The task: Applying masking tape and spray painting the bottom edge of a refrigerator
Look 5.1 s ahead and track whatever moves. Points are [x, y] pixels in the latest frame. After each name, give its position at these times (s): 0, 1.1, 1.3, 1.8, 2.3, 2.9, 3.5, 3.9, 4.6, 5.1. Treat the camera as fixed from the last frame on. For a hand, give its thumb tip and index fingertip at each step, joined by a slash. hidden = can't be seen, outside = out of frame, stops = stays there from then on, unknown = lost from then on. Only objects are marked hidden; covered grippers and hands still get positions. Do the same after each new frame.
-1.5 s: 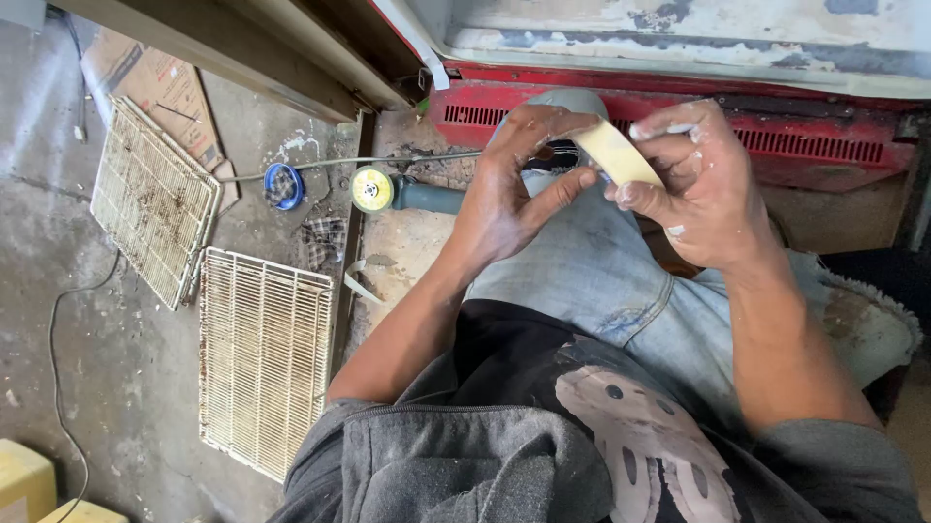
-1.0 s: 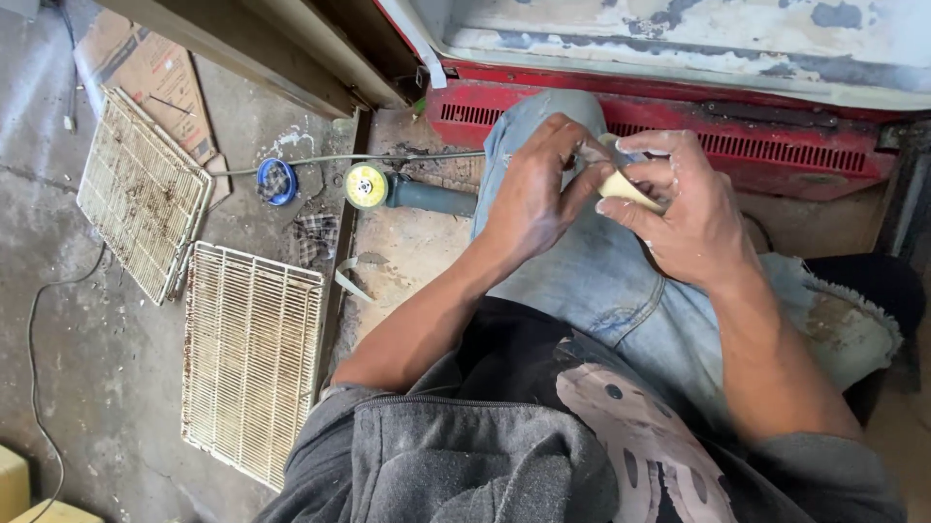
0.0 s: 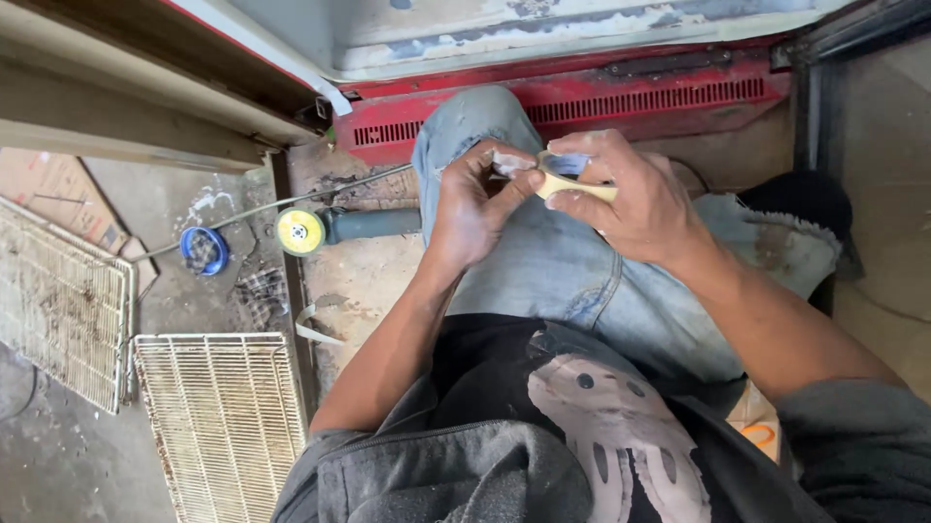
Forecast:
roll of masking tape: [573, 179] [926, 64] [899, 51] hidden hidden [867, 57] [881, 57] [807, 74] [827, 91] [725, 168]
long strip of masking tape: hidden [567, 74] [566, 63] [561, 61] [560, 67] [558, 74] [547, 83] [546, 84] [563, 78] [606, 90]
left hand: [548, 178]/[536, 160] [352, 84]/[316, 83] [362, 82]/[328, 85] [357, 72]/[324, 85] [355, 77]/[321, 98] [565, 79]/[578, 78] [768, 29]/[755, 66] [764, 32]/[751, 68] [781, 56]/[765, 73] [519, 24]/[519, 10]
right hand: [546, 198]/[555, 140] [789, 44]/[842, 32] [779, 33]/[820, 36] [765, 23]/[796, 62] [777, 47]/[768, 45] [750, 35]/[801, 49] [774, 28]/[815, 42] [779, 23]/[832, 23] [786, 69]/[846, 82] [719, 159]/[698, 123]

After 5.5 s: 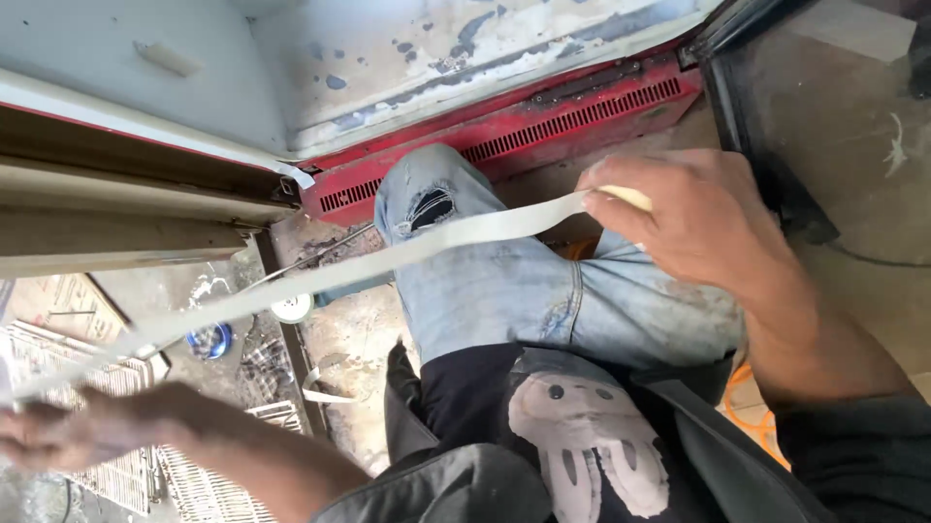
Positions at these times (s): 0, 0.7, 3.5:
roll of masking tape: [623, 198] [561, 187] [596, 216]
long strip of masking tape: [327, 276] [361, 273] [453, 69]
left hand: [6, 458]/[4, 428] [508, 233]/[494, 220] outside
right hand: [592, 194]/[590, 188] [511, 237]/[505, 222] [606, 110]/[565, 35]

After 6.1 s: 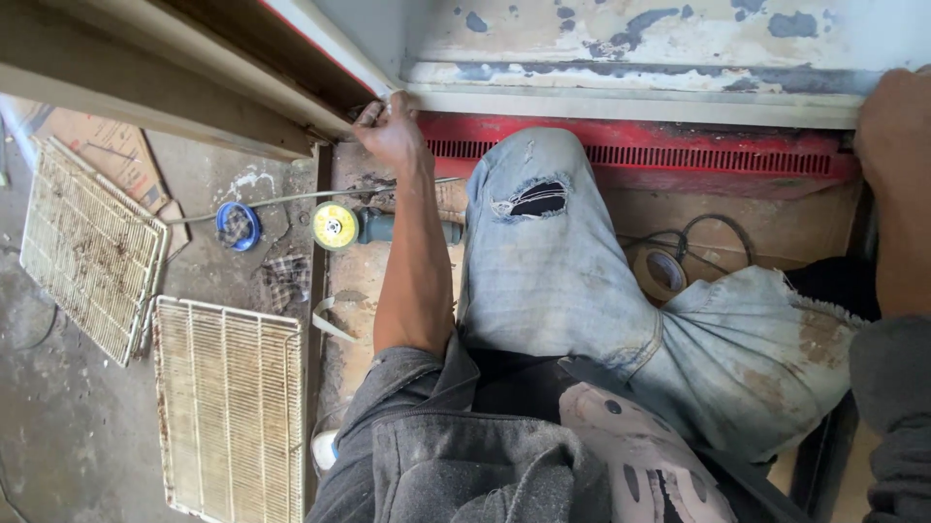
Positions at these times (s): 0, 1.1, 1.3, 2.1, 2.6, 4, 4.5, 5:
long strip of masking tape: [633, 106] [633, 106] [636, 102] [628, 106] [618, 105] [603, 110] [602, 110] [615, 107]
left hand: [396, 92]/[375, 106] [563, 138]/[573, 86] [674, 189]/[657, 103] [696, 188]/[693, 107] [698, 166]/[727, 108] [832, 164]/[860, 130] [845, 155]/[863, 130] [813, 187]/[842, 130]
right hand: [889, 113]/[891, 113] [879, 101]/[878, 109] [893, 83]/[878, 116] [881, 83]/[874, 99] [876, 92]/[873, 96] outside outside [888, 36]/[908, 31]

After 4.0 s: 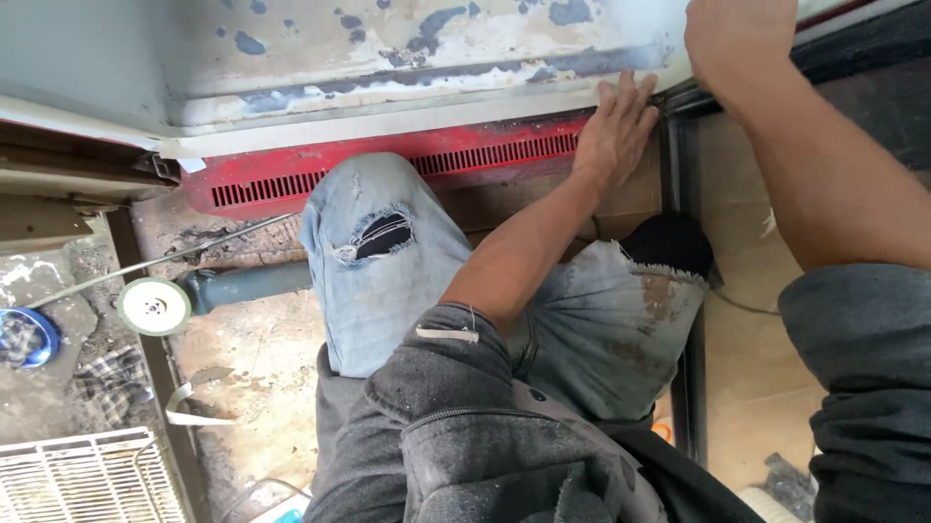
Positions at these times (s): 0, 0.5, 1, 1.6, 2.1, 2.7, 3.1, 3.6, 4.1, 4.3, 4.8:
long strip of masking tape: [436, 116] [435, 118] [440, 114] [468, 99] [465, 108] [463, 99] [465, 102] [463, 101] [460, 104] stops
left hand: [640, 139]/[653, 106] [647, 129]/[655, 105] [631, 163]/[640, 109] [368, 120]/[402, 129] [284, 124]/[307, 114] [403, 107]/[396, 117] [404, 103]/[394, 115] [400, 105]/[388, 122] stops
right hand: [698, 49]/[708, 52] [699, 31]/[698, 13] [647, 33]/[661, 25] [455, 159]/[479, 103] [378, 137]/[381, 113] [478, 99]/[480, 107] [476, 94]/[488, 110] [560, 84]/[571, 101] [575, 86]/[577, 108] [580, 86]/[575, 104] [602, 78]/[586, 93]

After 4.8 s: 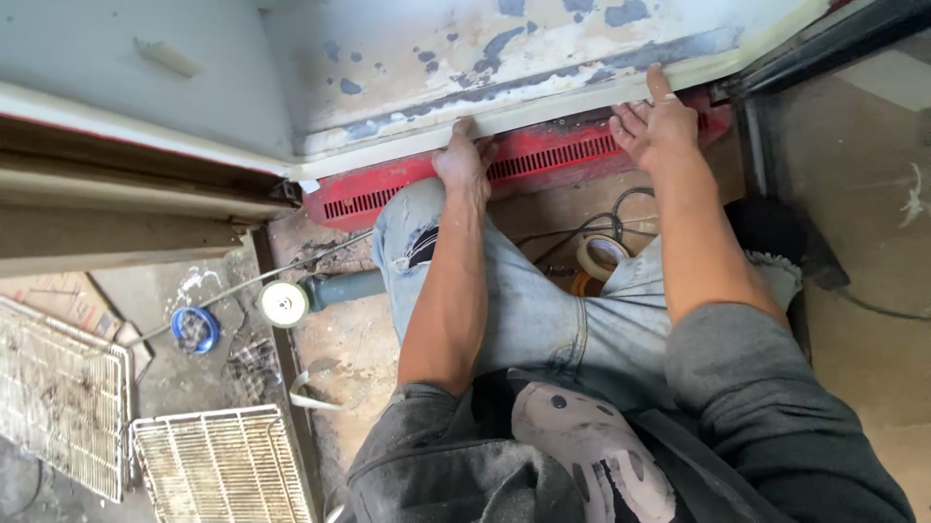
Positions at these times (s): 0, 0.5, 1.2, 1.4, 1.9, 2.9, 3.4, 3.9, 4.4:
left hand: [466, 119]/[459, 134] [407, 128]/[410, 138] [320, 156]/[338, 172] [361, 140]/[338, 174] [433, 125]/[391, 170] [372, 148]/[378, 149] [374, 148]/[380, 160] [370, 145]/[378, 160] [400, 150]/[418, 157]
right hand: [656, 66]/[645, 83] [545, 103]/[541, 116] [504, 131]/[508, 147] [507, 140]/[510, 156] [553, 132]/[549, 147] [825, 185]/[818, 187] [910, 283]/[830, 292] [925, 318]/[847, 329] [787, 466]/[747, 478]

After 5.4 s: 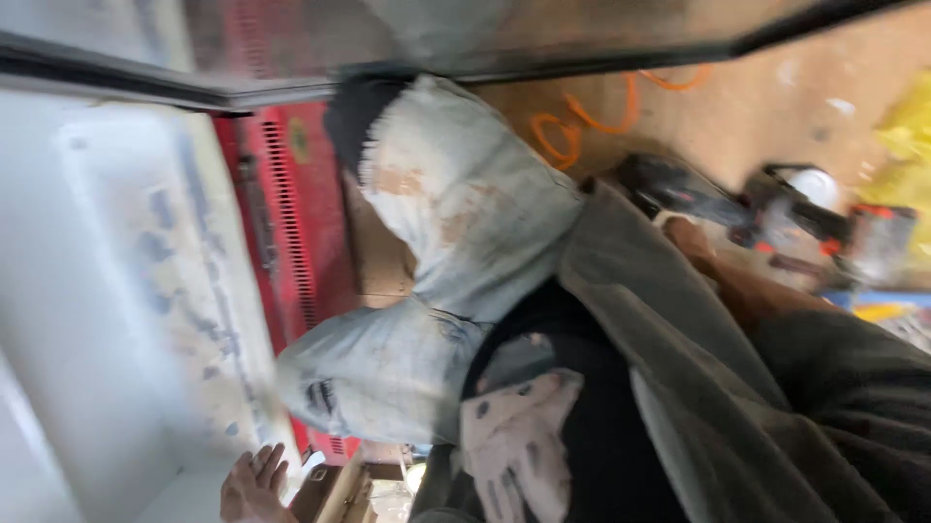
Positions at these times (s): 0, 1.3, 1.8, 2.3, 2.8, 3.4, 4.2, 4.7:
paint spray gun with cup: hidden hidden hidden [383, 351] [387, 357] [397, 346] [302, 374] [331, 362]
left hand: [236, 465]/[253, 455] outside [429, 447]/[432, 443] [378, 477]/[385, 472] [361, 489]/[364, 489] outside outside outside/[414, 521]

